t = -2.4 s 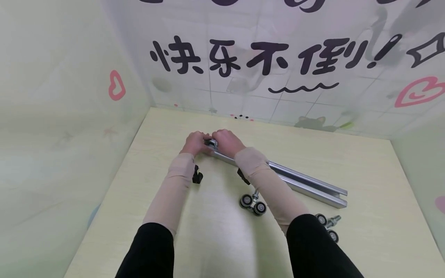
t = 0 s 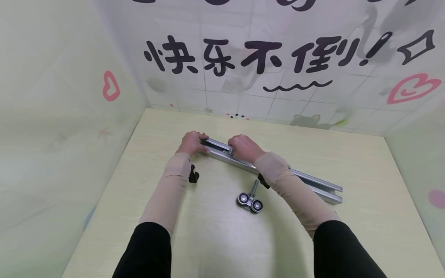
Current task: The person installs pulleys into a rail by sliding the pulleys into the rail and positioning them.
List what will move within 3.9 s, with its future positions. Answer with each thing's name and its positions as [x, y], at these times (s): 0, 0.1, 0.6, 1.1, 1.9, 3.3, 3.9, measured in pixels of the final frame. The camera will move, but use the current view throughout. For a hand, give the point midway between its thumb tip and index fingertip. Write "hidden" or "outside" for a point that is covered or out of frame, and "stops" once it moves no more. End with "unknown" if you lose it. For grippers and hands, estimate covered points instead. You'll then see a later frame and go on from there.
metal roller pulley with bolt: [231, 151] [232, 151] [236, 153] [241, 154] [248, 157] [264, 163] [272, 166]
right hand: [228, 148] [228, 149] [233, 150] [238, 152] [245, 155] [260, 160] [268, 163]

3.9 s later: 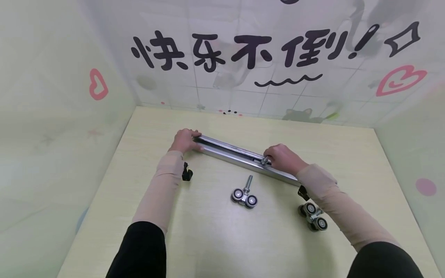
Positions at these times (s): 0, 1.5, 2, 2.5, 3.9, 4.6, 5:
metal roller pulley with bolt: [266, 161] [284, 168] [293, 171] [299, 173] [316, 179] [323, 181] [323, 182]
right hand: [261, 158] [281, 164] [290, 167] [297, 169] [316, 176] [323, 178] [323, 178]

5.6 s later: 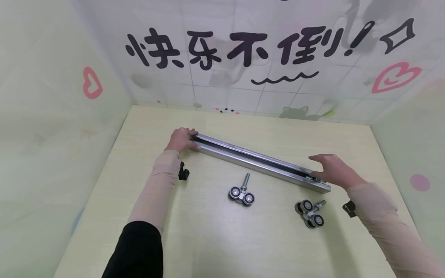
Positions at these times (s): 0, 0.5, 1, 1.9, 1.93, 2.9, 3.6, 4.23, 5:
right hand: [304, 166] [287, 172] stops

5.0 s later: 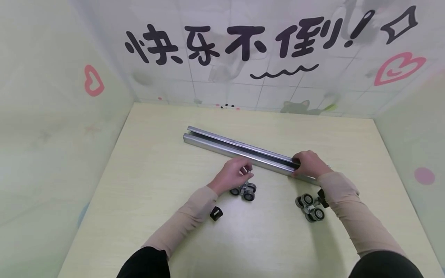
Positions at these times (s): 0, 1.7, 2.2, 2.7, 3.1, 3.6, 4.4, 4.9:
metal roller pulley with bolt: [244, 188] [248, 186] [242, 182] [229, 172] [213, 166] [198, 158] [181, 148] [172, 142]
left hand: [246, 173] [241, 183] [234, 178] [220, 167] [204, 157] [188, 149] [170, 140] [160, 132]

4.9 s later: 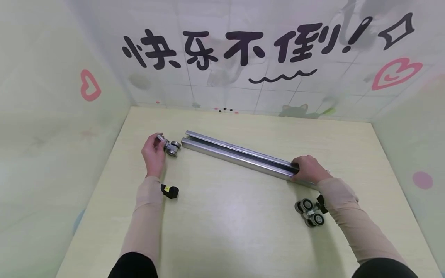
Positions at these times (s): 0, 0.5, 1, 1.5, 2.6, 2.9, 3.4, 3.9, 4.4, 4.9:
metal roller pulley with bolt: [170, 147] [170, 140] [176, 136] [177, 135] [183, 133] [184, 134] [184, 133] [188, 133] [191, 135] [195, 136]
left hand: [158, 137] [158, 130] [164, 126] [168, 125] [176, 127] [177, 127] [178, 128] [182, 129] [185, 130] [190, 132]

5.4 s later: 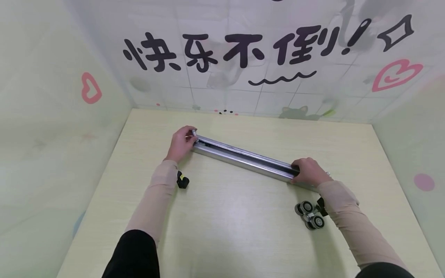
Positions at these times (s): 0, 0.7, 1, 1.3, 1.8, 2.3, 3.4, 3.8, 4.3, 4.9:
left hand: [191, 134] [191, 142] stops
right hand: [285, 174] [285, 174] [285, 175] [286, 177] [256, 155] [219, 144] [187, 135] [186, 134] [190, 134] [196, 137]

